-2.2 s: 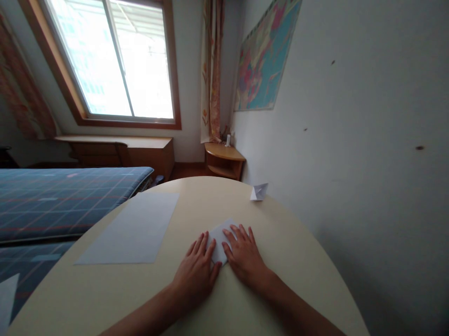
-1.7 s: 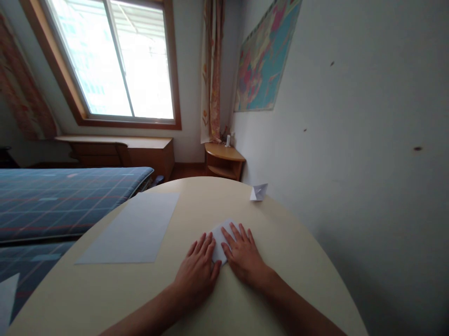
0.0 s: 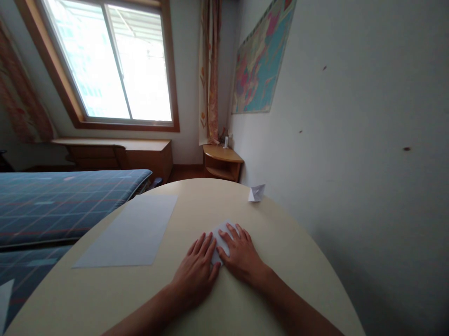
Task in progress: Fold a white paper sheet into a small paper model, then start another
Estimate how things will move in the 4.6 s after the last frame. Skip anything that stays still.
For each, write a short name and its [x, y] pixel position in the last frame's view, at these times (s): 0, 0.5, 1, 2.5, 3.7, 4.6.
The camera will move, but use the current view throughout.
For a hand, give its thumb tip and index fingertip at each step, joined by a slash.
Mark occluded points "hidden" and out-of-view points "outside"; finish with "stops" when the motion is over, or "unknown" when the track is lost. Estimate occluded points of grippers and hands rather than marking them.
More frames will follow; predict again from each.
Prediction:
left hand: [220, 263]/[218, 239] [220, 263]/[218, 239] [219, 262]/[218, 238] [209, 250]/[217, 239] [216, 264]/[214, 237] [216, 264]/[216, 238]
right hand: [219, 247]/[219, 232] [219, 247]/[219, 231] [218, 250]/[212, 233] [214, 242]/[218, 225] [230, 252]/[229, 233] [225, 272]/[224, 246]

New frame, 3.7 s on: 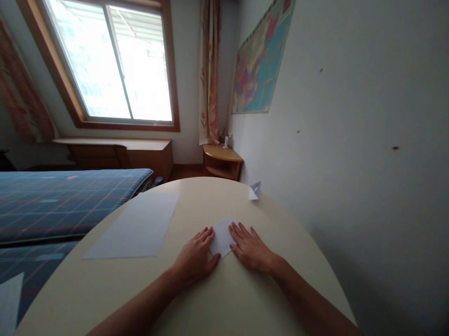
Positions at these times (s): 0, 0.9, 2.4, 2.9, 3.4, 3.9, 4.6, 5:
right hand: [230, 245]/[229, 228] [226, 263]/[225, 240] [218, 277]/[218, 244] [227, 258]/[236, 233] [224, 291]/[221, 254] [238, 265]/[240, 240] [218, 294]/[220, 252] [232, 275]/[231, 245]

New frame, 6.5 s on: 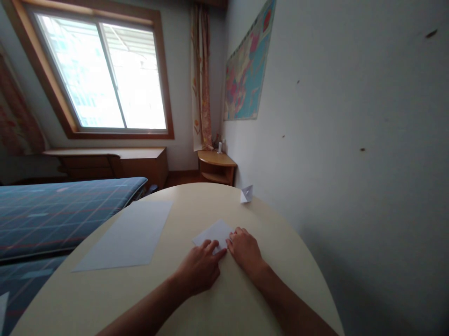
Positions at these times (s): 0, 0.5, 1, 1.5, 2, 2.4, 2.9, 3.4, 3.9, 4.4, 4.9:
small folded white paper: [214, 237] [213, 239] [213, 241] [219, 240] [202, 238] [203, 234] [202, 233] [204, 233] [204, 234] [204, 239] [205, 251]
left hand: [217, 267]/[228, 252] [201, 279]/[215, 269] [203, 269]/[213, 258] [203, 256]/[210, 243] [200, 260]/[206, 249] [201, 252]/[205, 249] [195, 246]/[202, 232] [196, 249]/[202, 244] [198, 250]/[202, 244] [199, 253]/[201, 243] [199, 234]/[200, 234]
right hand: [229, 238]/[231, 239] [229, 239]/[231, 241] [216, 249]/[230, 238] [234, 239]/[236, 228] [208, 249]/[206, 233] [212, 255]/[207, 242] [216, 241]/[209, 238] [212, 248]/[209, 245] [208, 249]/[206, 236] [216, 240]/[218, 231] [212, 232]/[214, 224]

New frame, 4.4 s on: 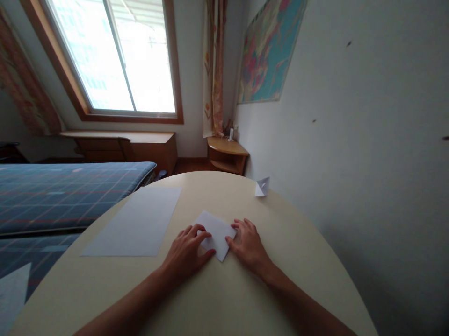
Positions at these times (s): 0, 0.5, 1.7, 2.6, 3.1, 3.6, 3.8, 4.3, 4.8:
small folded white paper: [215, 234] [218, 252] [232, 253] [231, 260] [234, 259] [233, 256] [236, 254] [233, 251] [232, 251]
left hand: [210, 250]/[212, 239] [211, 231]/[212, 231] [219, 231]/[216, 240] [214, 227]/[213, 237] [214, 225]/[214, 237] [213, 225]/[211, 233] [214, 226]/[211, 234] stops
right hand: [229, 237]/[231, 227] [227, 232]/[228, 221] [240, 220]/[237, 221] [238, 222]/[234, 225] [240, 221]/[237, 223] [241, 219]/[238, 221] [243, 217]/[241, 219] stops

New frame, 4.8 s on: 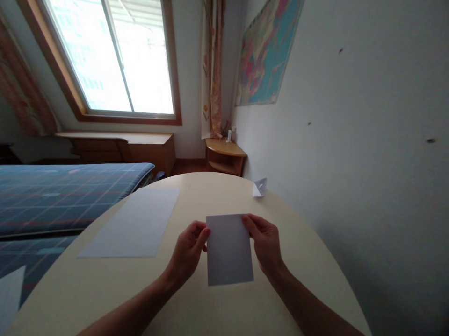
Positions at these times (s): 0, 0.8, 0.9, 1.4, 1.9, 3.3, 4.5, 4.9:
small folded white paper: [229, 249] [229, 243] [229, 244] [229, 243] [231, 243] [230, 241] [232, 242] [238, 236]
left hand: [212, 228]/[210, 234] [212, 230]/[207, 241] [212, 229]/[211, 237] [215, 230]/[207, 244] [218, 237]/[218, 248] [215, 235]/[206, 250] [223, 241]/[203, 256] [228, 251]/[215, 262]
right hand: [243, 216]/[239, 219] [245, 216]/[241, 217] [244, 215]/[240, 218] [244, 216]/[241, 218] [246, 214]/[243, 216] [246, 214]/[243, 215] [248, 214]/[243, 215] [255, 209]/[251, 208]

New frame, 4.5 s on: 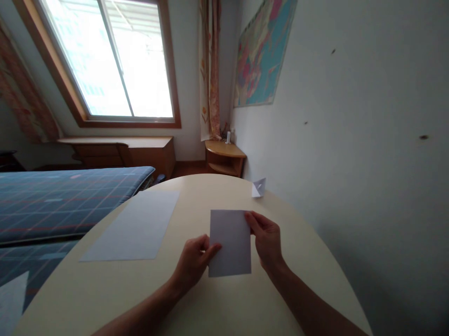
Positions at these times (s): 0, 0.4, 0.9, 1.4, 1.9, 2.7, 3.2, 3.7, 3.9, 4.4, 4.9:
small folded white paper: [230, 243] [236, 236] [232, 234] [218, 234] [219, 263] [222, 291] [240, 274] [224, 239] [219, 242] [207, 263] [204, 268]
left hand: [221, 242]/[203, 257] [227, 252]/[214, 263] [222, 240]/[216, 251] [201, 220]/[201, 222] [209, 224]/[209, 233] [221, 243]/[222, 247] [217, 237]/[215, 244] [212, 225]/[213, 237] [209, 224]/[209, 235] [210, 239]/[211, 244] [208, 238]/[210, 242]
right hand: [245, 214]/[241, 216] [253, 210]/[249, 209] [250, 210]/[247, 210] [242, 216]/[245, 221] [235, 231]/[238, 234] [223, 245]/[225, 245] [237, 232]/[240, 234] [244, 214]/[246, 220] [239, 220]/[243, 224] [236, 249]/[224, 240] [229, 256]/[222, 249]

